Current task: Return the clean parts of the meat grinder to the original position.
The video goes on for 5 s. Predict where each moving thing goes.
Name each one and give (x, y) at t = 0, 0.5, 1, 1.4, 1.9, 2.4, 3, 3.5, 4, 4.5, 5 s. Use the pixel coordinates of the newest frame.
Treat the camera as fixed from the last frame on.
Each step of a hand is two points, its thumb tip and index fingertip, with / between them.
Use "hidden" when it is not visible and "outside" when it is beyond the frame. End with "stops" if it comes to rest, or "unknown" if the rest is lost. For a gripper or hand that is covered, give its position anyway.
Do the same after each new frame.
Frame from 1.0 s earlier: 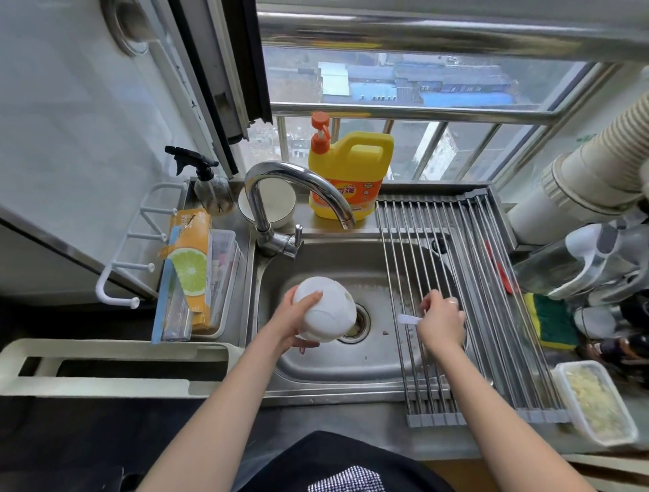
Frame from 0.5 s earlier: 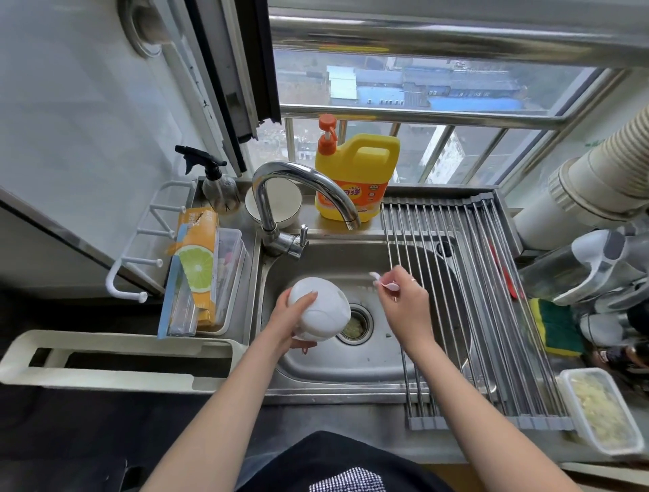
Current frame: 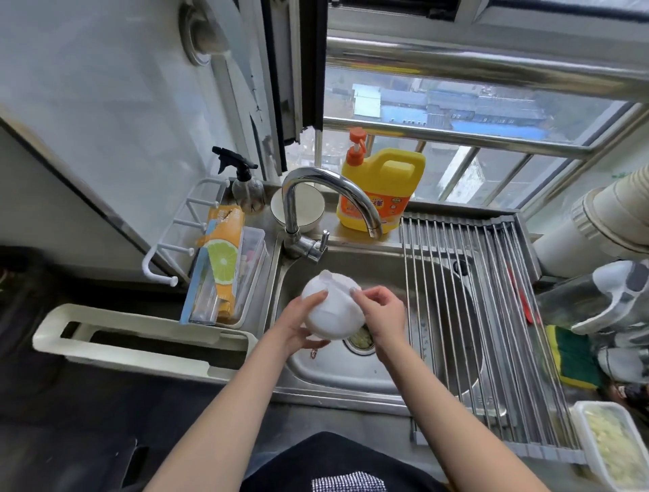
white round grinder bowl: (333, 305) (274, 307) outside outside outside outside hidden hidden hidden outside outside
small white plastic grinder paddle: (338, 284) (268, 289) outside outside outside hidden hidden hidden outside outside outside
left hand: (330, 293)/(325, 299) (265, 293)/(284, 290) outside/(26, 430) outside outside unknown
right hand: (351, 288)/(357, 297) (281, 306)/(299, 303) outside outside outside unknown

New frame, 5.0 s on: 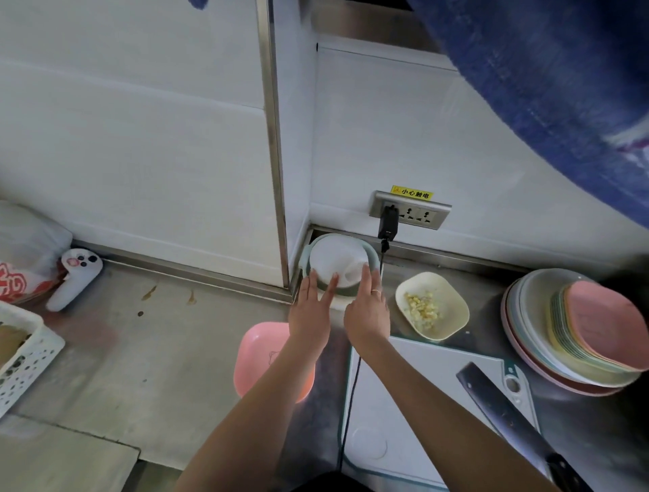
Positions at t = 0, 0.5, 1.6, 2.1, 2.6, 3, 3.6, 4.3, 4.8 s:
pink square plate: (272, 362) (272, 362) (304, 345) (437, 334) (628, 312) (612, 320) (620, 322) (613, 317) (613, 317)
black-handled kitchen knife: (517, 426) (517, 426) (517, 426) (517, 426) (517, 426) (517, 426) (517, 426) (540, 441) (510, 443)
left hand: (320, 307)/(335, 268) (312, 306)/(333, 270) (268, 338)/(265, 333) (394, 322)/(393, 311) (578, 299)/(552, 271) (564, 327)/(550, 284) (540, 351)/(539, 313) (398, 389)/(385, 358) (393, 465)/(378, 364)
right hand: (360, 303)/(369, 264) (352, 306)/(352, 254) (341, 349)/(340, 351) (475, 353)/(474, 343) outside (627, 347)/outside (582, 355)/(572, 326) (542, 468)/(534, 422) (511, 469)/(512, 426)

